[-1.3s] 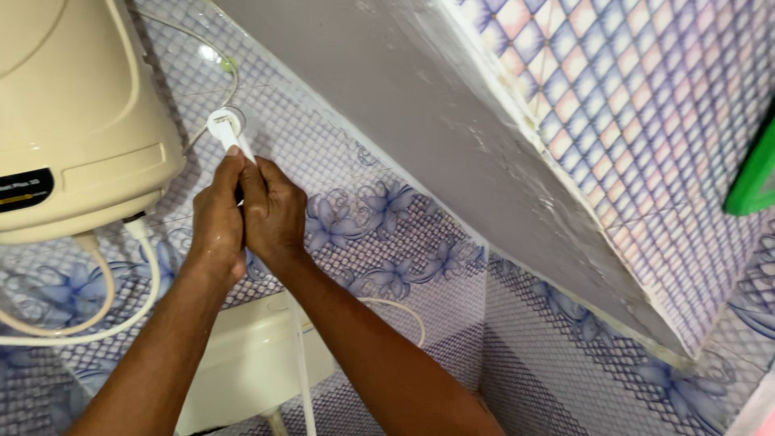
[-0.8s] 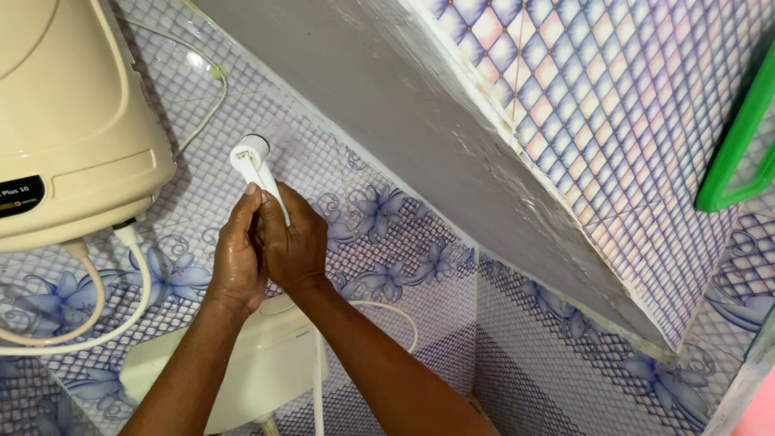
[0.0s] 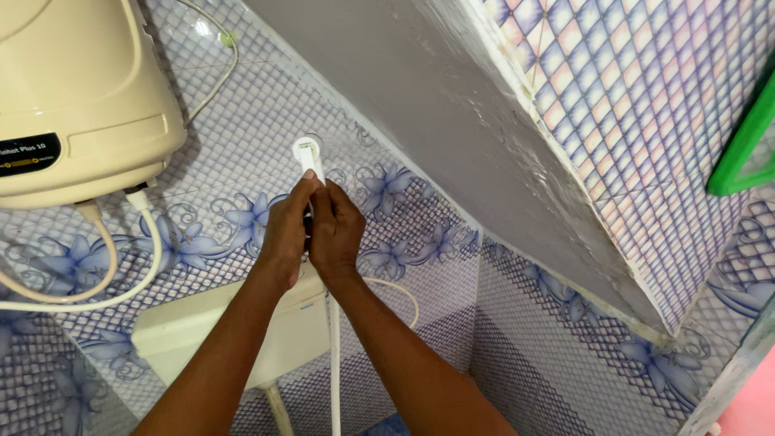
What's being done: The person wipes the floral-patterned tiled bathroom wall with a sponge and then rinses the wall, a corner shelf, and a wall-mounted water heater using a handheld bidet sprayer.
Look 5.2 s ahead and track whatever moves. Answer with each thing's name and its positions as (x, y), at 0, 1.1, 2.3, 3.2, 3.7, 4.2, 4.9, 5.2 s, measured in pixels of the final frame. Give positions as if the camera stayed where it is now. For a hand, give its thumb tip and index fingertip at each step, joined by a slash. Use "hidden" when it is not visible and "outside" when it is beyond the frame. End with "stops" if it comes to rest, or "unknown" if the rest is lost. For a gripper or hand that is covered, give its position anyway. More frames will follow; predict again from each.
white handheld bidet sprayer: (314, 172) (293, 215) (379, 217) (318, 245) (357, 250) (293, 282) (298, 328) (297, 331)
left hand: (306, 176)/(327, 197) (288, 224)/(309, 244) (380, 228)/(395, 247) (335, 253)/(338, 272) (354, 260)/(367, 275) (248, 298)/(273, 291) (273, 304)/(286, 301) (257, 298)/(280, 299)
right hand: (318, 186)/(304, 191) (300, 231)/(288, 241) (389, 235)/(374, 235) (338, 259)/(318, 268) (365, 262)/(347, 264) (306, 290)/(291, 301) (308, 331)/(293, 352) (301, 338)/(286, 345)

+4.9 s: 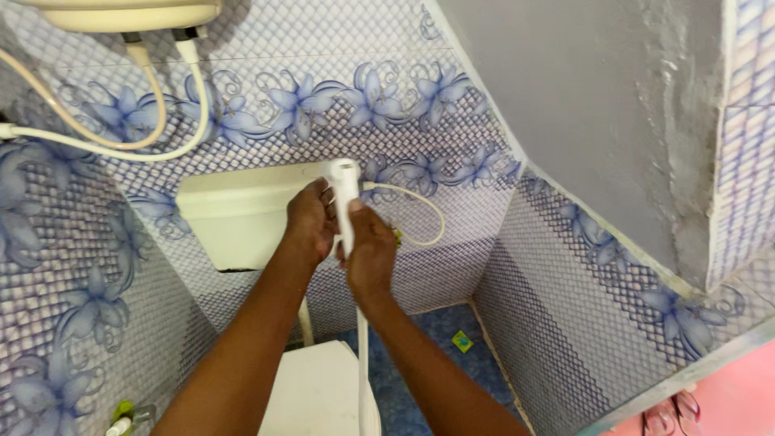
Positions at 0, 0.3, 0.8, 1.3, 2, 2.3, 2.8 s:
white handheld bidet sprayer: (346, 202) (347, 204) (343, 196) (392, 210) (397, 231) (429, 224) (471, 235)
left hand: (316, 183)/(327, 184) (304, 170)/(325, 179) (313, 164)/(338, 170) (327, 168)/(341, 173) (327, 194)/(331, 194) (351, 205)/(358, 202) (454, 244)/(465, 249)
right hand: (356, 206)/(339, 225) (351, 211)/(333, 215) (354, 207)/(343, 202) (398, 223)/(378, 225) (412, 239)/(389, 252) (441, 233)/(416, 242) (477, 248)/(455, 250)

